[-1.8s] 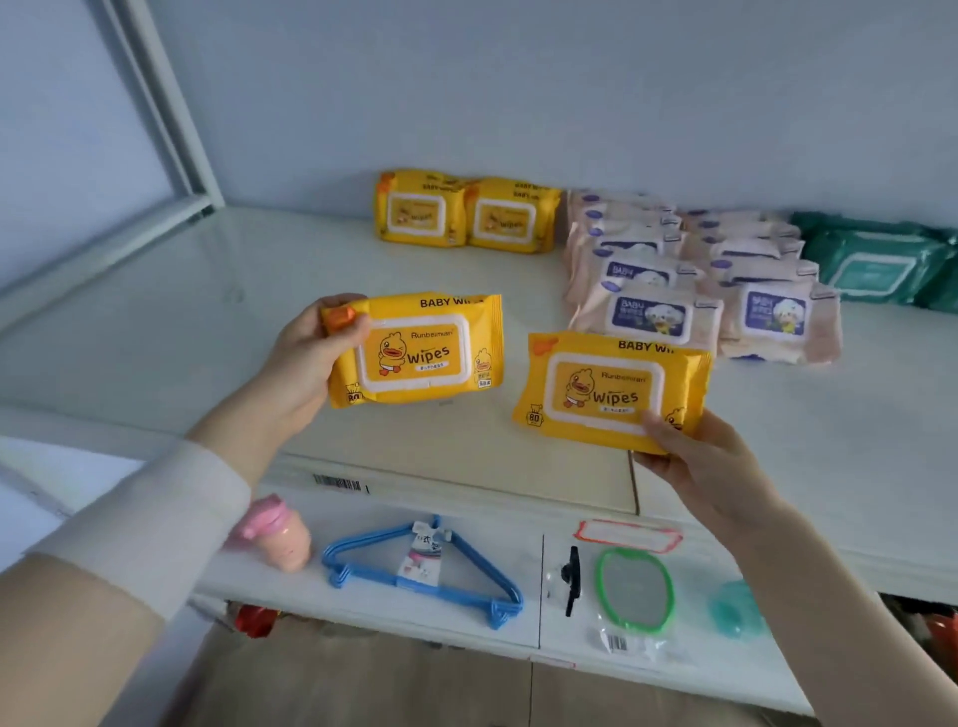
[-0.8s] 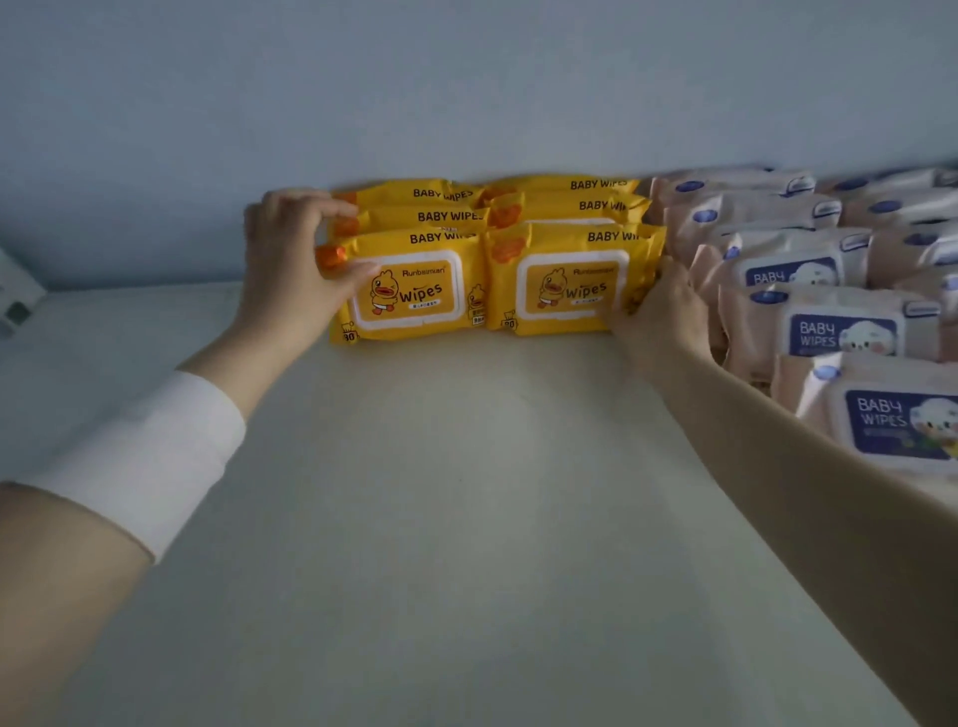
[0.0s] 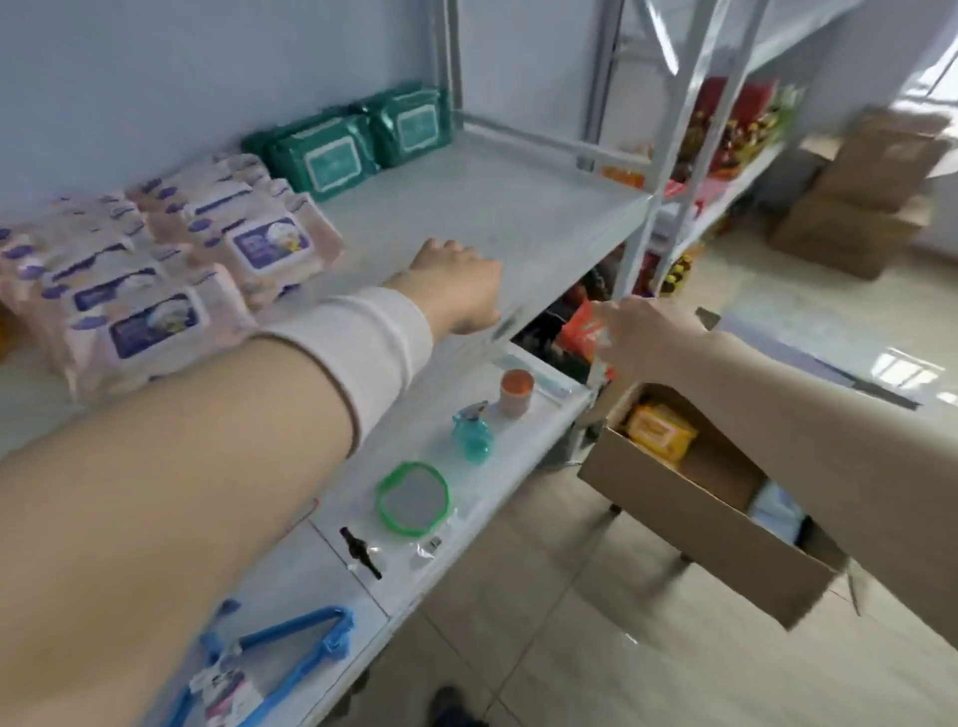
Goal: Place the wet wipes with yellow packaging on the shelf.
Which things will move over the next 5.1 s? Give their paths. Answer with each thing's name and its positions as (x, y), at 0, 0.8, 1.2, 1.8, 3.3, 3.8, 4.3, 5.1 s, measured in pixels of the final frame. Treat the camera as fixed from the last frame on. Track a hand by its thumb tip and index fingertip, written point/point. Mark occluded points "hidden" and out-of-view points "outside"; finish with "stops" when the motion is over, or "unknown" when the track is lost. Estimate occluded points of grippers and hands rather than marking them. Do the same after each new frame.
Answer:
yellow duck wipes pack: (656, 429) (656, 429) (656, 429) (660, 432) (735, 298) (398, 505) outside outside
yellow duck wipes pack: hidden (654, 464) (654, 464) (640, 463) (774, 372) (584, 410) (130, 445) outside
left hand: (501, 306)/(490, 267) (714, 405)/(700, 395) (663, 426)/(660, 399) (650, 432)/(647, 421) (689, 312)/(655, 308) (282, 497)/(234, 466) outside outside
right hand: (592, 335)/(592, 300) (772, 453)/(773, 453) (689, 467)/(701, 478) (650, 477)/(650, 483) (787, 385)/(771, 384) (605, 410)/(570, 390) (233, 416)/(218, 396) outside

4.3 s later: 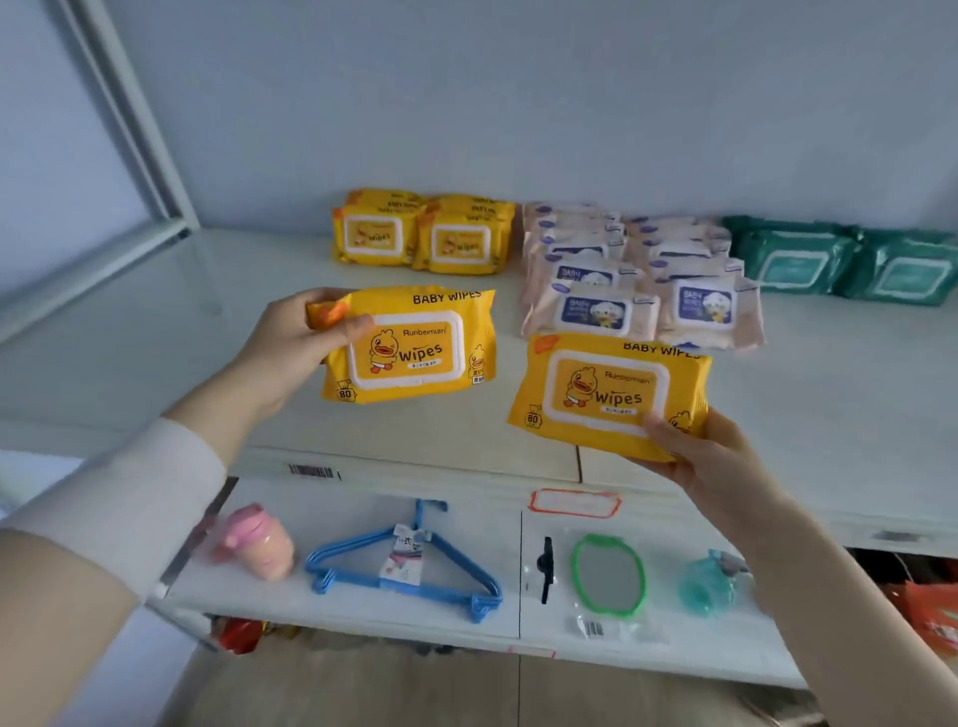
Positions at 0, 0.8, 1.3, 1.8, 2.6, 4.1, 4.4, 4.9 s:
yellow duck wipes pack: (409, 346) (372, 253) (374, 244) stops
yellow duck wipes pack: (611, 394) (481, 278) (473, 267) (447, 252) stops
left hand: (371, 319)/(366, 299) (354, 240)/(352, 228) (374, 230)/(376, 192) (717, 327)/(721, 311) outside outside outside outside
right hand: (643, 417)/(637, 395) (478, 274)/(484, 265) (484, 247)/(524, 229) (844, 428)/(884, 391) outside outside outside outside

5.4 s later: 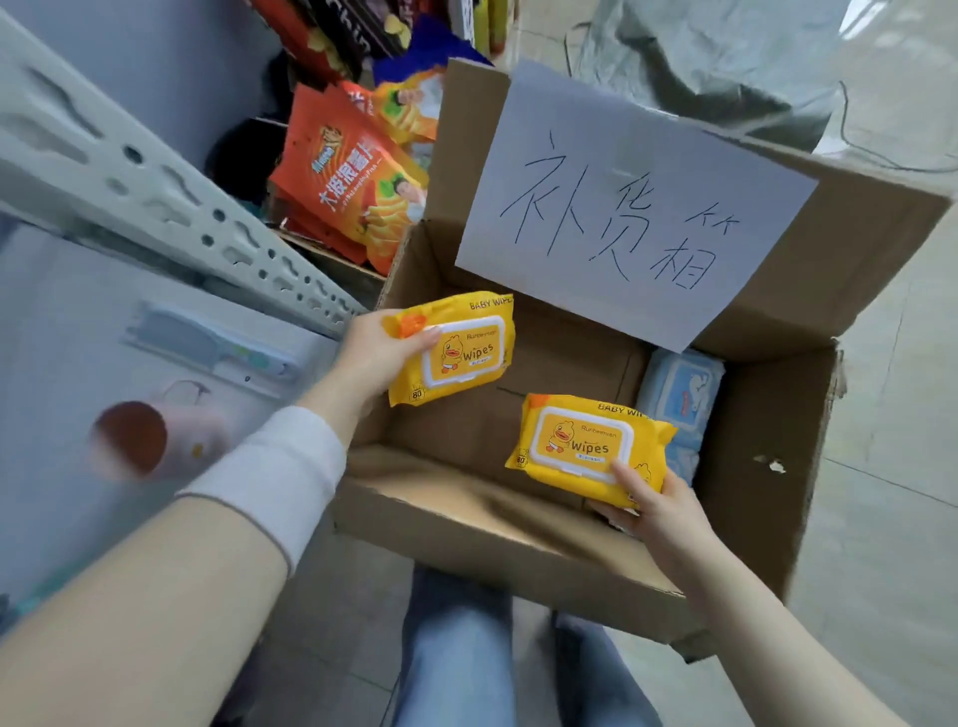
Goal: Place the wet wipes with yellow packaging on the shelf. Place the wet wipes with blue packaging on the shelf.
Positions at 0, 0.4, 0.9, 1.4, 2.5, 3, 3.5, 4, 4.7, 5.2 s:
yellow duck wipes pack: (590, 448) outside hidden hidden hidden hidden hidden hidden hidden hidden
right hand: (613, 454)/(607, 448) outside unknown

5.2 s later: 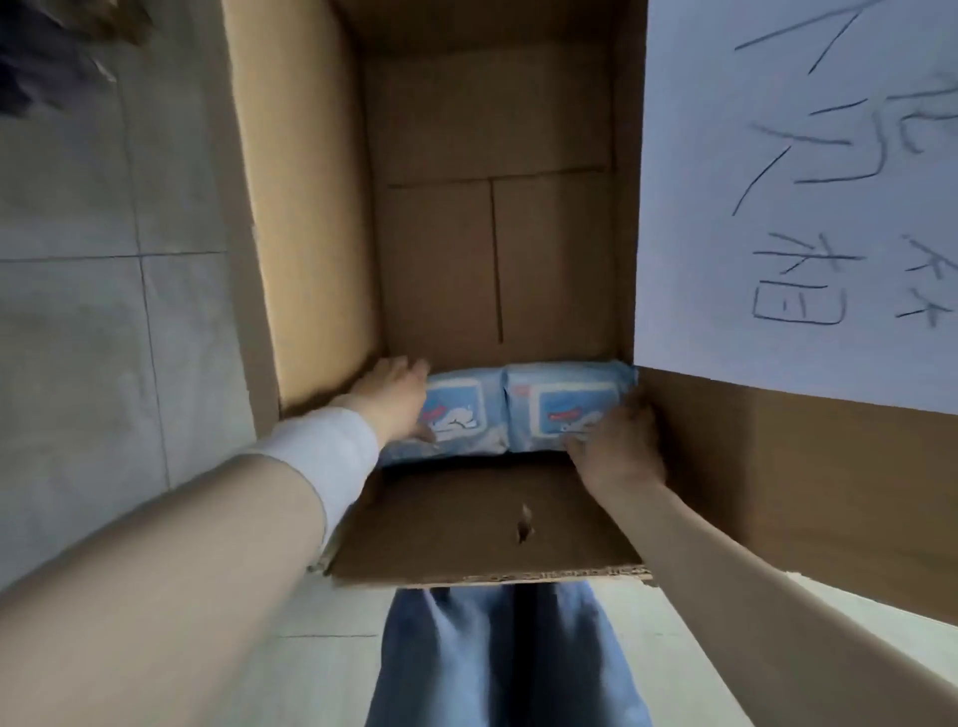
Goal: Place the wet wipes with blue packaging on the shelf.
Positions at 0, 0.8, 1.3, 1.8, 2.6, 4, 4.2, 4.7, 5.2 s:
blue polar bear wipes pack: (449, 412) (443, 381) (460, 276) (460, 274) (412, 215) hidden hidden hidden hidden
blue polar bear wipes pack: (566, 405) (557, 411) (523, 395) (510, 409) (502, 418) hidden hidden hidden hidden
left hand: (440, 439)/(419, 377) (455, 384)/(408, 356) (459, 248)/(423, 245) (453, 243)/(411, 235) (397, 168)/(348, 158) unknown
right hand: (565, 430)/(632, 388) (553, 431)/(615, 382) (535, 408)/(574, 363) (517, 429)/(566, 374) (505, 428)/(550, 385) unknown

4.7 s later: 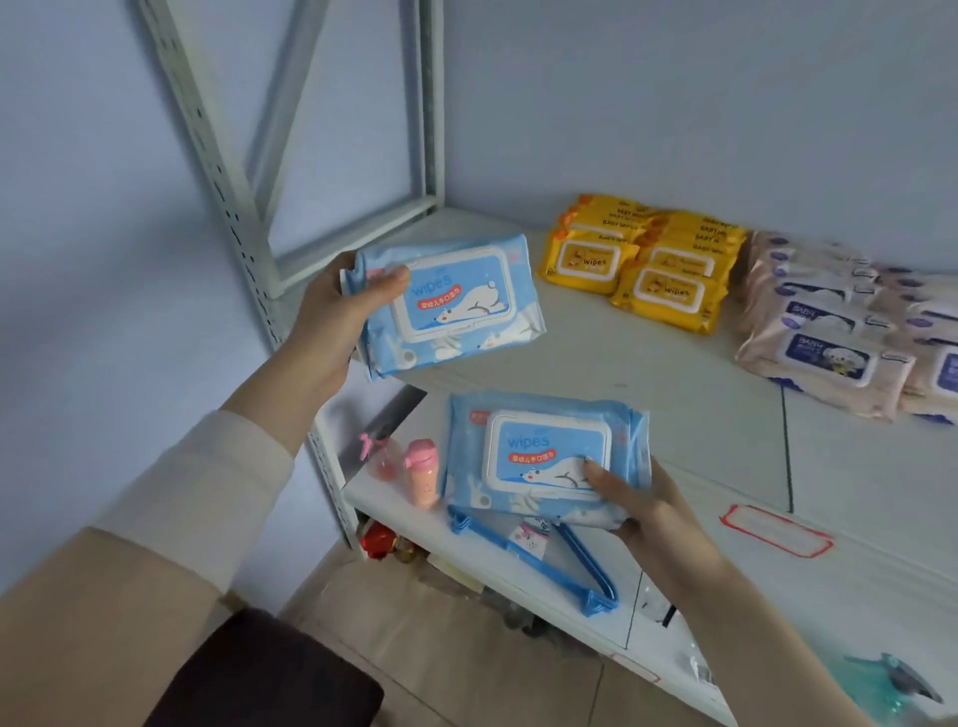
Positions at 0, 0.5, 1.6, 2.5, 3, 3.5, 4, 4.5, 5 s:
blue polar bear wipes pack: (448, 304) (467, 233) (525, 203) (527, 189) stops
blue polar bear wipes pack: (546, 457) (515, 314) (500, 224) (515, 221) (516, 222) (514, 217) stops
left hand: (407, 274)/(404, 267) (443, 218)/(445, 210) (510, 192)/(515, 184) (504, 204)/(523, 182) (498, 220)/(520, 183) (490, 221)/(508, 170) (449, 225)/(459, 191) (496, 220)/(508, 175) (495, 219)/(512, 183)
right hand: (580, 474)/(572, 440) (537, 317)/(539, 305) (506, 231)/(526, 219) (527, 231)/(563, 219) (525, 233)/(561, 226) (515, 231)/(549, 232) (531, 226)/(540, 193) (499, 241)/(536, 233) (522, 242)/(549, 249)

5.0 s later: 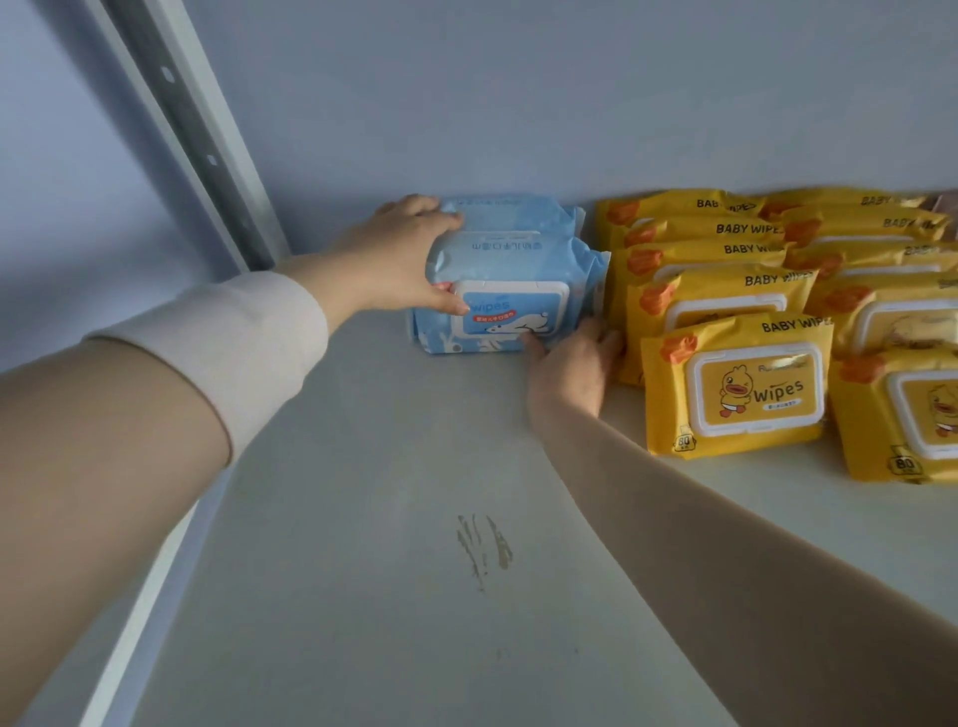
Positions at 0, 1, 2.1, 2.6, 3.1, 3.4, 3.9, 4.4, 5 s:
yellow duck wipes pack: (744, 387) (744, 387) (752, 354) (767, 346) (783, 341) (806, 345) (821, 352) outside outside
yellow duck wipes pack: (910, 414) (910, 414) (910, 414) (910, 414) (910, 414) (910, 414) (910, 414) (910, 414) (886, 411)
blue polar bear wipes pack: (506, 300) (529, 278) stops
left hand: (463, 311)/(457, 212) (600, 381)/(589, 285) (679, 394)/(681, 239) (696, 378)/(694, 226) (709, 367)/(700, 214) (702, 360)/(687, 223) (683, 354)/(695, 223) (839, 399)/(818, 318) (923, 441)/(830, 363)
right hand: (529, 332)/(578, 324) (906, 368)/(868, 317) (746, 396)/(800, 273) (736, 372)/(812, 255) (739, 356)/(817, 239) (741, 362)/(817, 238) (743, 363)/(814, 236) outside outside

